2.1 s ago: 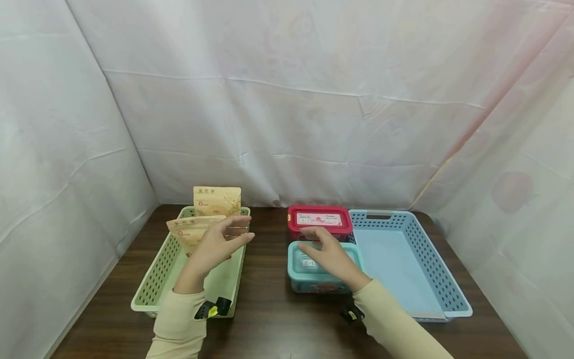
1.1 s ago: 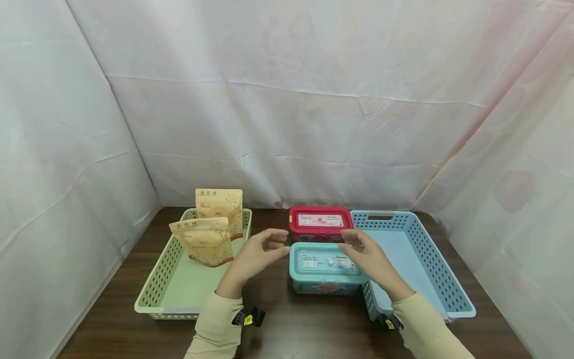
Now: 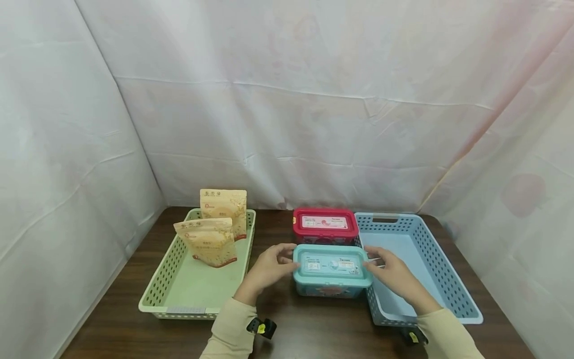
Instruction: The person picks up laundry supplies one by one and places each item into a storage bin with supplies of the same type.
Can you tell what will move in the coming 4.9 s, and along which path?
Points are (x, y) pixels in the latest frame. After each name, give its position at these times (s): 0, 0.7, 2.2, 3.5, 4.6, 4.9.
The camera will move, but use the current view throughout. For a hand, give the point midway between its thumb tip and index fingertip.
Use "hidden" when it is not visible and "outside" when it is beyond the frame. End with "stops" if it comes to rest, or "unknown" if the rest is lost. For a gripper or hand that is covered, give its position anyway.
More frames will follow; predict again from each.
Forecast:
teal lidded plastic box: (332, 270) (332, 270) (310, 271) (302, 270) stops
left hand: (297, 258) (297, 258) (275, 261) (267, 261) stops
right hand: (363, 257) (363, 260) (338, 262) (331, 261) (333, 266) (333, 267)

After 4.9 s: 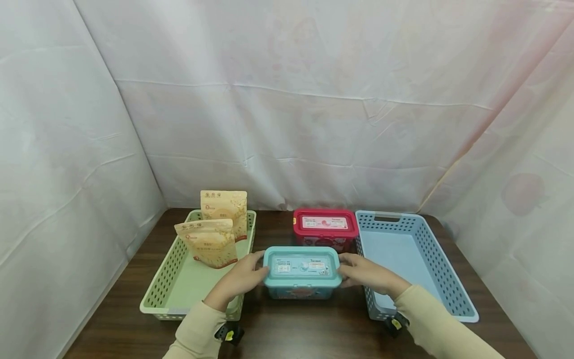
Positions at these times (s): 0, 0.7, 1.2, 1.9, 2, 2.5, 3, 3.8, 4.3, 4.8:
teal lidded plastic box: (302, 271) (304, 268) (308, 257) (312, 248) (313, 245) (319, 242) (336, 239) (376, 234) (396, 233) (406, 232)
left hand: (268, 262) (268, 258) (269, 248) (267, 236) (268, 234) (275, 231) (293, 228) (334, 221) (353, 219) (365, 218)
right hand: (333, 268) (336, 262) (344, 250) (353, 239) (354, 237) (362, 234) (378, 233) (418, 230) (436, 230) (446, 227)

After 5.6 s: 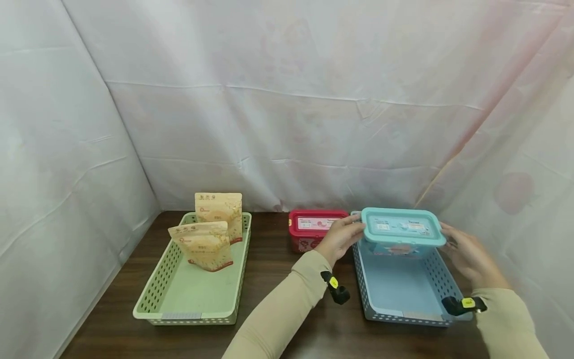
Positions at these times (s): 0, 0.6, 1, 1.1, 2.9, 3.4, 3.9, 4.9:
left hand: (364, 220) (366, 223) (366, 226) (366, 227) (366, 231) (368, 229) (364, 227) (315, 219)

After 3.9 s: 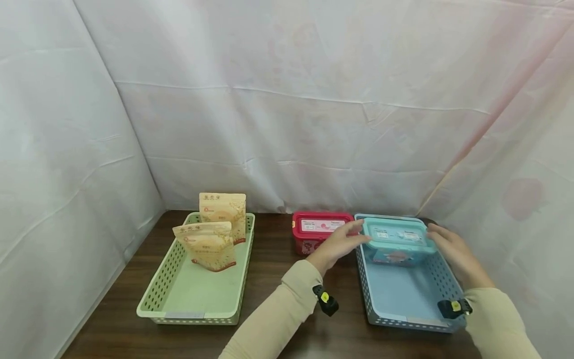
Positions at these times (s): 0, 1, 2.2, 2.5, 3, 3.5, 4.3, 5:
red lidded plastic box: (322, 230) (322, 230) (322, 230) (324, 232) (324, 232) (324, 232) (311, 233) (304, 233)
left hand: (368, 230) (319, 221) (295, 217) (296, 217) (294, 221) (293, 222) (281, 224) (273, 224)
right hand: (431, 227) (376, 229) (356, 219) (354, 220) (351, 223) (352, 224) (340, 225) (332, 224)

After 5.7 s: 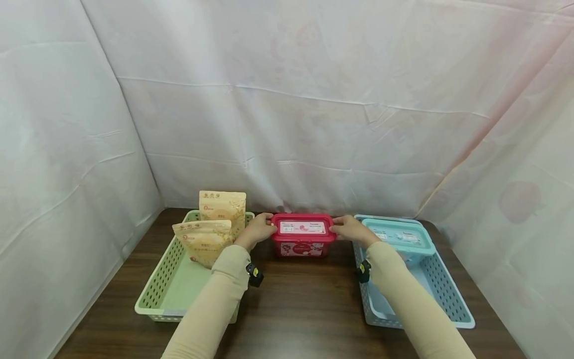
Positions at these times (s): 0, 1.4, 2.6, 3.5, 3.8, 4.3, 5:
red lidded plastic box: (303, 233) (301, 243) (302, 270) stops
left hand: (273, 224) (270, 234) (268, 261) stops
right hand: (328, 226) (328, 238) (333, 268) stops

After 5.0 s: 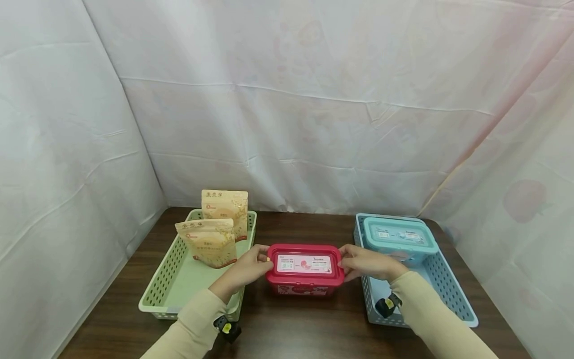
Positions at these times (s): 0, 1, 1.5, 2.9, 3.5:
red lidded plastic box: (305, 268) (308, 251) (311, 243) (328, 240) (351, 243)
left hand: (271, 259) (270, 240) (266, 232) (286, 230) (309, 232)
right hand: (335, 262) (343, 243) (347, 234) (368, 231) (391, 236)

